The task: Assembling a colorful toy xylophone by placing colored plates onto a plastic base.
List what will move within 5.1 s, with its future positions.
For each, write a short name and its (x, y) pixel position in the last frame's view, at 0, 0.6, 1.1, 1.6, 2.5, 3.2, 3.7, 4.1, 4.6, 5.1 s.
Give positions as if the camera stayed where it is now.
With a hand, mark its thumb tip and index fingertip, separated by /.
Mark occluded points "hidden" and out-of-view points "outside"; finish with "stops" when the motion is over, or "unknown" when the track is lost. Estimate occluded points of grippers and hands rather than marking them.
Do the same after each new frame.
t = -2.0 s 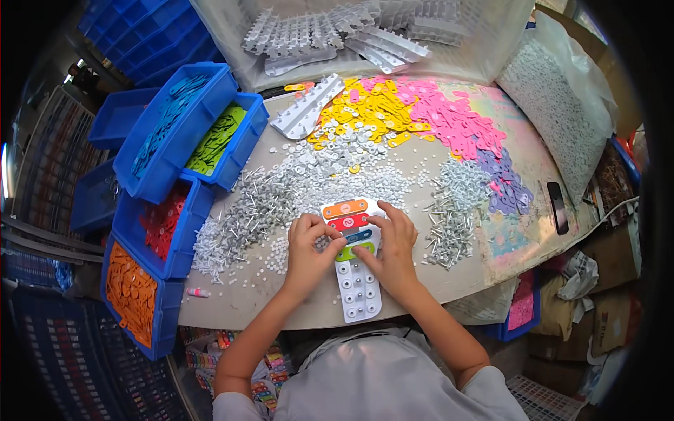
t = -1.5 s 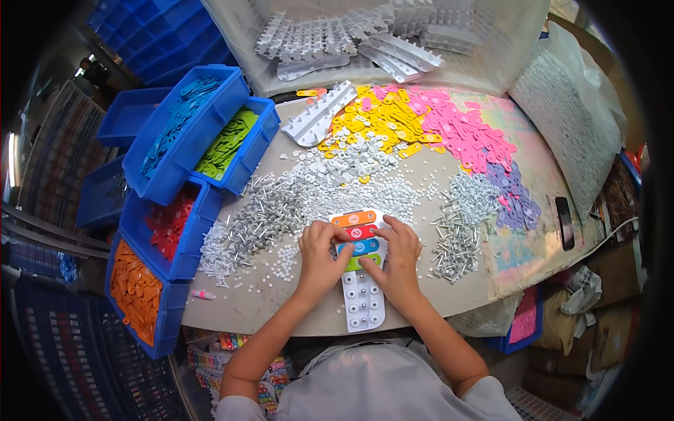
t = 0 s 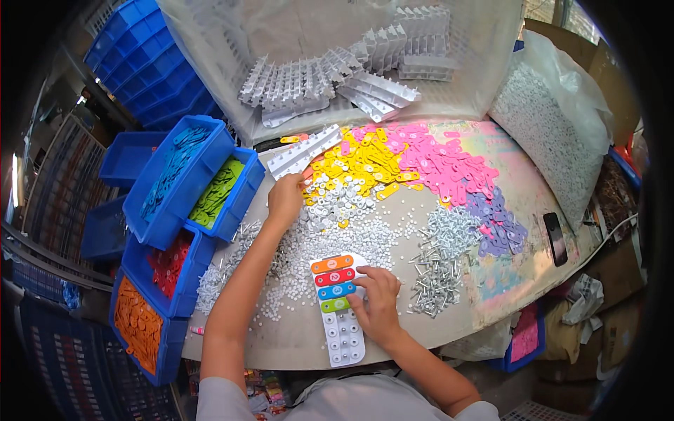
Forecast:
salmon xylophone plate: hidden hidden (304, 209) (258, 309) (334, 316) stops
yellow xylophone plate: hidden hidden hidden (379, 207) (340, 331) stops
pink xylophone plate: hidden hidden hidden hidden hidden hidden hidden hidden (442, 181) (368, 299)
left hand: (298, 183)/(302, 179) (310, 183)/(307, 181) (302, 212)/(309, 217) (271, 319)/(271, 317) (330, 314)/(329, 311) (347, 312)/(337, 300) (296, 332)/(293, 325) (295, 326)/(295, 319) (297, 324)/(300, 321) (307, 331)/(317, 321)
right hand: (351, 297)/(356, 284) (353, 295)/(355, 283) (385, 179)/(389, 172) (392, 210)/(396, 206) (348, 327)/(364, 298) (349, 325)/(369, 294) (374, 301)/(380, 286) (445, 176)/(448, 167) (441, 183)/(439, 173) (389, 286)/(387, 279)

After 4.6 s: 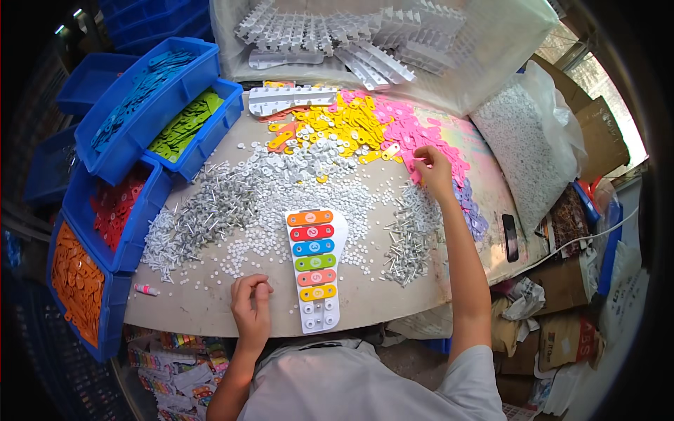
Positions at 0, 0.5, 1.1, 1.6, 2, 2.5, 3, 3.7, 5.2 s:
pink xylophone plate: (420, 161) (361, 260) (324, 318) (318, 309) stops
purple xylophone plate: hidden hidden hidden hidden hidden hidden (440, 242) (318, 321) (320, 322)
left hand: (262, 284)/(264, 281) (279, 292)/(288, 281) (318, 311)/(321, 303) (306, 308)/(293, 284) (297, 310)/(284, 285) (308, 335)/(291, 291) (307, 328)/(285, 292) (306, 322)/(291, 291) (177, 282)/(175, 279)
right hand: (418, 163)/(418, 153) (381, 248)/(388, 238) (334, 315)/(334, 299) (330, 308)/(334, 301) (341, 298)/(348, 299) (451, 229)/(457, 235) (446, 250)/(445, 253) (327, 316)/(340, 313) (405, 273)/(406, 270)

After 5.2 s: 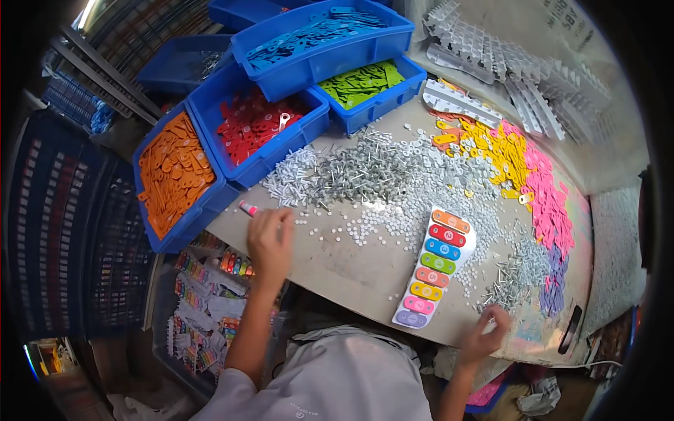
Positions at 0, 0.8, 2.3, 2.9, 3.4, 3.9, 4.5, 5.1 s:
small white pin: hidden hidden hidden hidden hidden (478, 251) (461, 242) (462, 241)
small white pin: hidden hidden hidden hidden hidden (372, 249) (391, 246) (435, 229)
left hand: (292, 219)/(291, 215) (331, 223)/(330, 216) (441, 213)/(427, 215) (293, 206)/(288, 205) (285, 209)/(282, 207) (361, 252)/(363, 247) (388, 252)/(383, 247) (436, 223)/(435, 227)
right hand: (491, 311)/(495, 309) (466, 294)/(470, 294) (459, 225)/(467, 235) (539, 292)/(544, 285) (540, 289)/(541, 289) (481, 254)/(482, 254) (463, 243)/(464, 250) (462, 242)/(463, 247)

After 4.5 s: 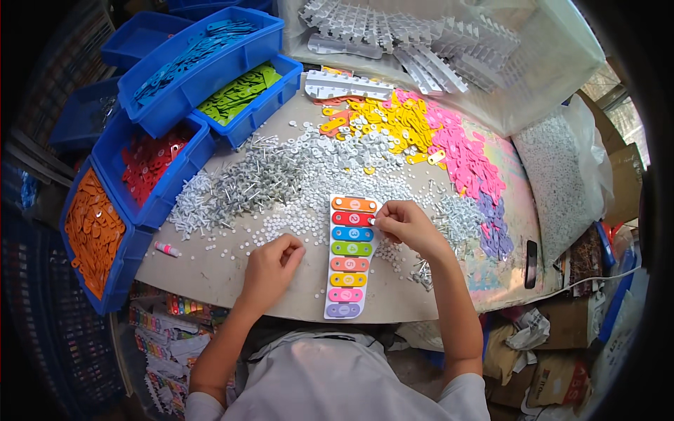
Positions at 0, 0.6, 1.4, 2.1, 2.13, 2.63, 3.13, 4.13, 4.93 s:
small white pin: (302, 245) (340, 217) hidden hidden hidden (339, 217) stops
small white pin: hidden hidden hidden hidden hidden hidden (377, 248) (370, 233) (369, 234)
left hand: (302, 251)/(297, 248) (341, 210)/(342, 214) (343, 213)/(330, 199) (351, 219)/(334, 211) (351, 219)/(335, 211) (294, 213)/(285, 211) (202, 235)/(200, 232) (341, 231)/(331, 210) (341, 226)/(333, 210)
right hand: (376, 221)/(380, 227) (376, 220)/(379, 224) (384, 204)/(383, 201) (373, 220)/(382, 211) (373, 220)/(382, 211) (410, 211)/(409, 206) (384, 247)/(381, 247) (366, 232)/(385, 209) (357, 229)/(373, 204)

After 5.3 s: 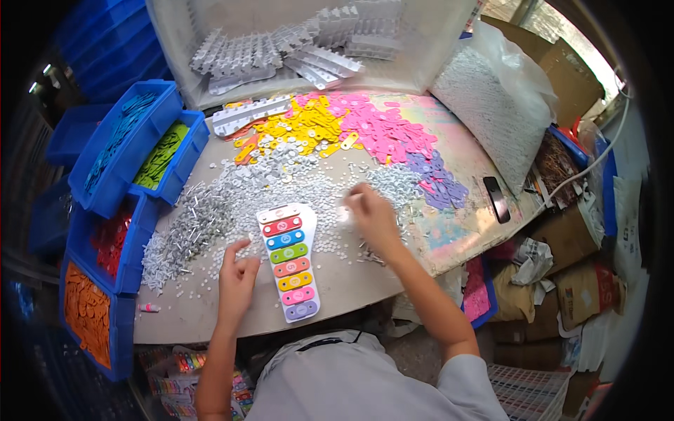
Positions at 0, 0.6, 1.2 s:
left hand: (257, 261)/(251, 247) (188, 283)/(186, 280) (170, 282)/(169, 283)
right hand: (349, 203)/(353, 195) (428, 196)/(429, 194) (335, 254)/(338, 257)

